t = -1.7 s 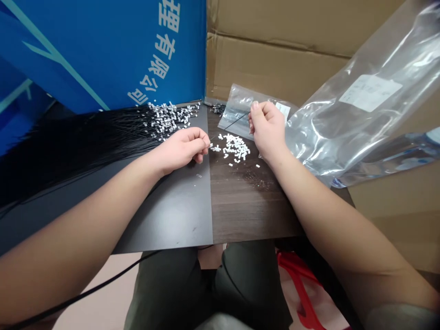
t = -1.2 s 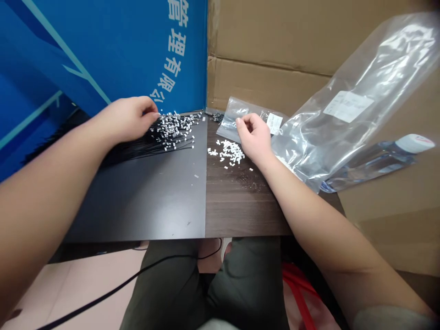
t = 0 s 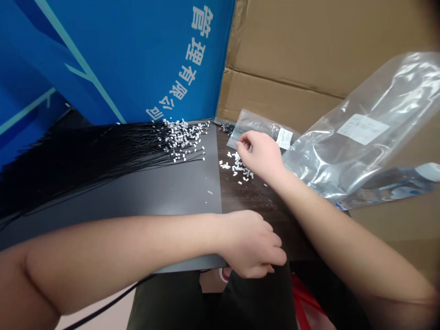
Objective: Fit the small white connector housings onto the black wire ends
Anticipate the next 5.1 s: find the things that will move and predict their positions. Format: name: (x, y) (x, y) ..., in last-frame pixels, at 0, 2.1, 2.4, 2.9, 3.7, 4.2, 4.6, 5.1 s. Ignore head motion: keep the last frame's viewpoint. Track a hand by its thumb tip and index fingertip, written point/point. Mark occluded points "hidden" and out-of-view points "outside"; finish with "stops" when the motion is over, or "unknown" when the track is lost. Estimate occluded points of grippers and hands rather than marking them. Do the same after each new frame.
thin black wire: hidden hidden (230, 217) (246, 221) stops
right hand: (239, 144)/(241, 148) (243, 135)/(245, 143) (237, 146)/(239, 152) (243, 143)/(245, 148) (233, 153)/(234, 159) stops

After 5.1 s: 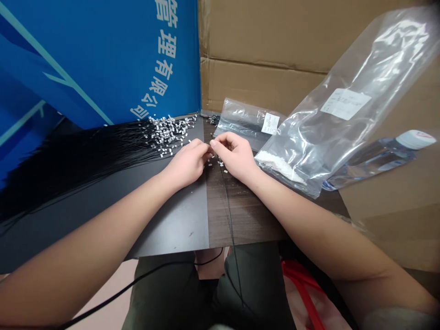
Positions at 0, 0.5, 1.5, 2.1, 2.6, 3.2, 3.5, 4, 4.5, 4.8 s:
thin black wire: (229, 206) (244, 204) (231, 201) (233, 198) stops
left hand: (209, 154)/(210, 160) (208, 143)/(205, 140) (215, 149)/(208, 140) (215, 149)/(207, 142) (216, 146)/(211, 150) (211, 145)/(208, 147) stops
right hand: (211, 142)/(215, 149) (217, 132)/(222, 137) (205, 149)/(204, 149) (209, 144)/(211, 146) (210, 143)/(212, 145) (209, 145)/(210, 145) (209, 146)/(210, 146) (210, 146)/(210, 146) (210, 146)/(211, 144) (215, 143)/(214, 142)

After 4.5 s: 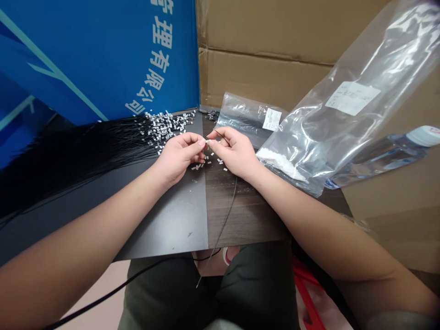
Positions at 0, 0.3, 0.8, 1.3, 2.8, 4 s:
left hand: (213, 142)/(205, 146) (212, 141)/(203, 144) (213, 142)/(205, 145) (213, 141)/(208, 146) (213, 143)/(212, 138) (210, 141)/(207, 142)

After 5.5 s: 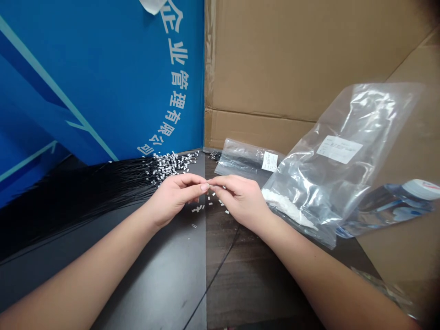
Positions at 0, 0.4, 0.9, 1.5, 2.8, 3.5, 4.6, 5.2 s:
thin black wire: (232, 241) (235, 242) (234, 242) (235, 250) (236, 244) (238, 234) (242, 233) (243, 234)
small white connector housing: hidden hidden hidden (206, 181) (211, 185) (208, 174) (214, 178) (215, 179)
left hand: (211, 187)/(208, 190) (210, 187)/(207, 195) (210, 186)/(205, 195) (209, 184)/(205, 188) (213, 188)/(209, 189) (209, 177)/(207, 179) (215, 180)/(214, 183) (217, 182)/(214, 185)
right hand: (214, 187)/(206, 187) (214, 187)/(206, 189) (215, 189)/(206, 189) (216, 179)/(218, 184) (214, 185)/(215, 187) (223, 169)/(225, 176) (218, 180)/(221, 183) (217, 182)/(220, 183)

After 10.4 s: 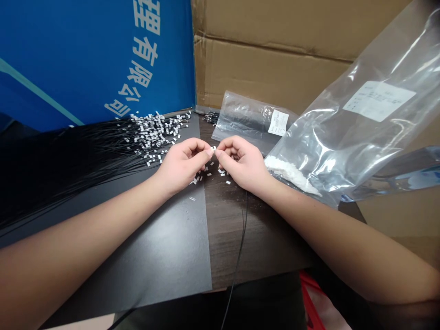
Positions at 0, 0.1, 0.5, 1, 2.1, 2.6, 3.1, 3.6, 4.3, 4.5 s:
right hand: (216, 153)/(218, 155) (216, 154)/(219, 155) (216, 154)/(218, 156) (216, 157)/(217, 157) (219, 162)/(216, 157) (217, 159)/(216, 152) (217, 161)/(219, 154) stops

